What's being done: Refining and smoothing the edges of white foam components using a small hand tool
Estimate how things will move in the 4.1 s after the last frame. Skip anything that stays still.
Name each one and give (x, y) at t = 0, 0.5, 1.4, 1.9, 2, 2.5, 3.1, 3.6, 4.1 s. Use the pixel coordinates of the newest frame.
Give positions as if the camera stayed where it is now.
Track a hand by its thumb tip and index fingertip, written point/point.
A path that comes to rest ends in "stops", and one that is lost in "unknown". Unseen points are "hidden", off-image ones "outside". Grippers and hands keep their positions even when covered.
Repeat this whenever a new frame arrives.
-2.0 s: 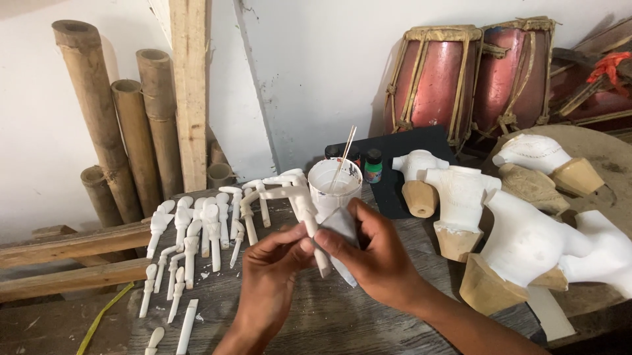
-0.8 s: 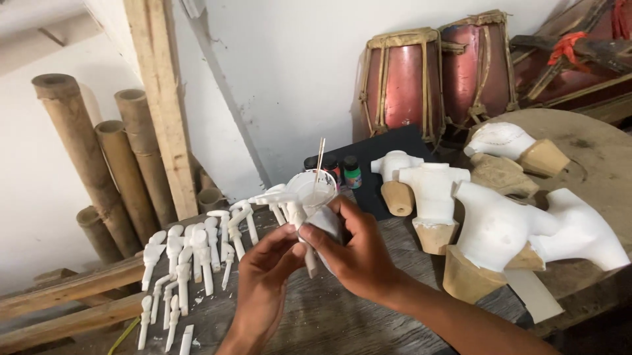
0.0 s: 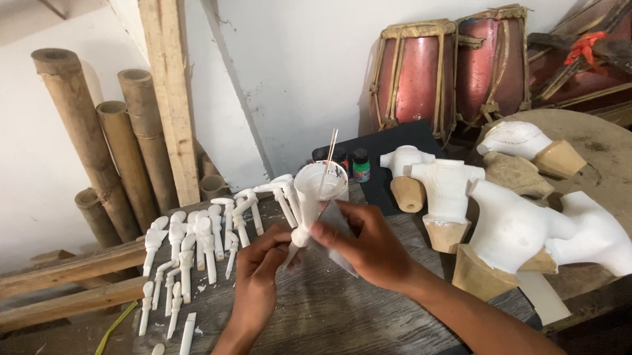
white carved puppet arm: (301, 233) (306, 230) (289, 238) (271, 231) (274, 229) (283, 232) (271, 245) (278, 240) (289, 236)
gray sandpaper piece: (336, 227) (329, 231) (315, 240) (283, 228) (283, 223) (290, 206) (275, 239) (283, 229) (289, 213)
left hand: (287, 248)/(308, 249) (307, 249)/(303, 221) (294, 244)/(287, 229) (280, 237)/(270, 221) (283, 239)/(272, 221) (280, 245)/(278, 223) (273, 249)/(281, 232) (280, 248)/(281, 226) (286, 250)/(283, 228)
right hand: (312, 231)/(329, 246) (306, 235)/(329, 245) (312, 245)/(333, 250) (318, 231)/(276, 221) (319, 227)/(276, 220) (323, 221)/(292, 210) (304, 258)/(274, 248) (309, 253)/(286, 234) (321, 227)/(293, 215)

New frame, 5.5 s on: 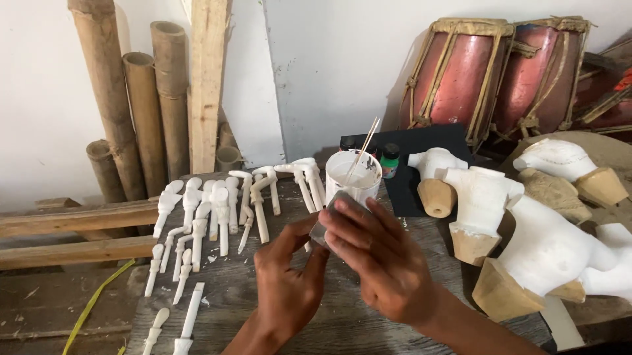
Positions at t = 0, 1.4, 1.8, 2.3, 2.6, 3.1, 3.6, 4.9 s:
white carved puppet arm: (312, 244) (318, 240) (332, 225) (325, 230) (328, 230) (326, 232) (337, 219) (336, 225)
gray sandpaper piece: (334, 217) (329, 217) (351, 188) (338, 203) (338, 207) (335, 211) (341, 193) (348, 194)
left hand: (324, 240)/(324, 219) (332, 237)/(330, 222) (342, 241)/(330, 217) (332, 237)/(324, 213) (333, 236)/(330, 216) (329, 238)/(332, 212) (335, 236)/(329, 209) (337, 239)/(327, 214)
right hand: (356, 261)/(329, 234) (349, 244)/(331, 235) (376, 206)/(357, 193) (364, 252)/(337, 227) (363, 235)/(343, 222) (365, 254)/(339, 234) (368, 221)/(345, 200) (377, 227)/(349, 213)

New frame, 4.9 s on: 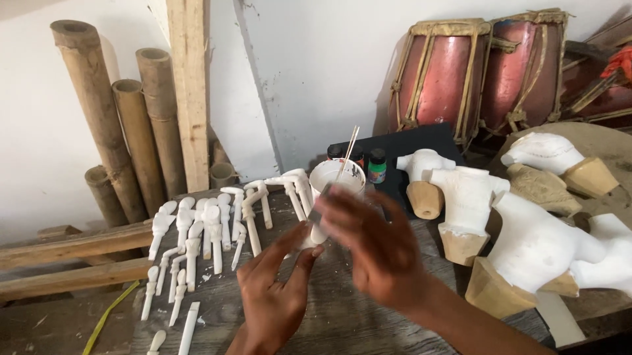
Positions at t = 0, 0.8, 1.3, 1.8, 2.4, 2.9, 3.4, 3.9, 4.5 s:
white carved puppet arm: (316, 236) (323, 232) (324, 234) (319, 240) (320, 236) (315, 240) (318, 237) (310, 240) (301, 247)
gray sandpaper piece: (322, 205) (327, 197) (326, 201) (323, 209) (331, 196) (319, 213) (325, 202) (321, 206) (313, 223)
right hand: (353, 236)/(324, 224) (353, 229)/(327, 215) (345, 230)/(329, 219) (349, 240)/(320, 234) (343, 236)/(324, 225) (341, 233)/(320, 230) (345, 231)/(325, 220) (346, 236)/(321, 226) (343, 260)/(315, 236)

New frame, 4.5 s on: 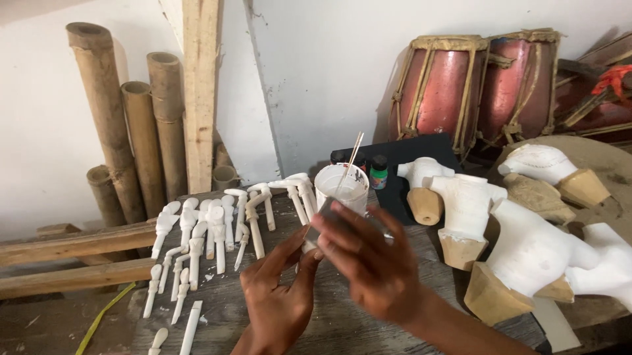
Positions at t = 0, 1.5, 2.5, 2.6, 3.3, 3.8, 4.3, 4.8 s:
white carved puppet arm: (308, 248) (316, 234) (332, 236) (338, 240) (310, 222) (295, 222) (287, 227) (299, 225)
gray sandpaper piece: (322, 223) (350, 208) (363, 192) (356, 201) (326, 247) (324, 242) (336, 259) (337, 233)
left hand: (317, 252)/(307, 229) (313, 248)/(307, 229) (320, 249)/(325, 233) (322, 249)/(329, 233) (308, 237)/(305, 206) (305, 239)/(306, 219) (303, 239)/(303, 216) (305, 239)/(312, 216)
right hand: (350, 259)/(323, 235) (369, 227)/(331, 207) (382, 209)/(367, 185) (377, 216)/(363, 193) (341, 248)/(337, 242) (340, 247)/(324, 240) (335, 256)/(317, 248) (348, 244)/(337, 235)

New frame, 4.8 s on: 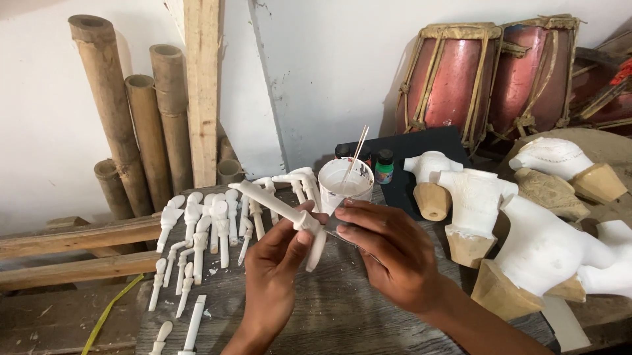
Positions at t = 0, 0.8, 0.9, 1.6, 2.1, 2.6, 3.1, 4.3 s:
gray sandpaper piece: (341, 229) (338, 228) (339, 228) (351, 252) (350, 247) (344, 243) (337, 237) (336, 250)
left hand: (309, 234)/(316, 211) (313, 235)/(325, 213) (313, 235)/(325, 213) (310, 231)/(326, 219) (312, 234)/(325, 215) (311, 236)/(322, 213) (312, 237)/(324, 215) (312, 239)/(325, 222)
right hand: (352, 240)/(341, 231) (345, 251)/(327, 238) (347, 249)/(329, 236) (327, 265)/(327, 242) (328, 267)/(339, 230) (329, 264)/(329, 245) (334, 248)/(326, 229) (343, 262)/(323, 254)

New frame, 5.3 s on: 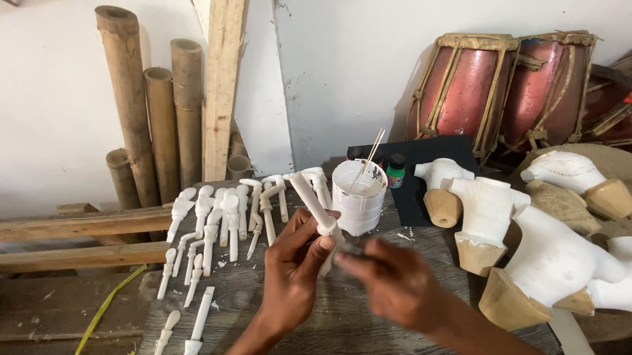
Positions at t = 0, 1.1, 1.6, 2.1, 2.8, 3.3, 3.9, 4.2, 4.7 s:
gray sandpaper piece: (355, 253) (352, 238) (355, 237) (354, 239) (352, 246) (369, 215) (354, 256) (348, 268) (345, 260)
right hand: (361, 264)/(340, 255) (361, 257)/(342, 246) (363, 260)/(344, 247) (355, 262)/(341, 250) (359, 261)/(342, 253) (377, 229)/(363, 218) (355, 266)/(345, 253) (353, 272)/(342, 256) (355, 266)/(339, 256)

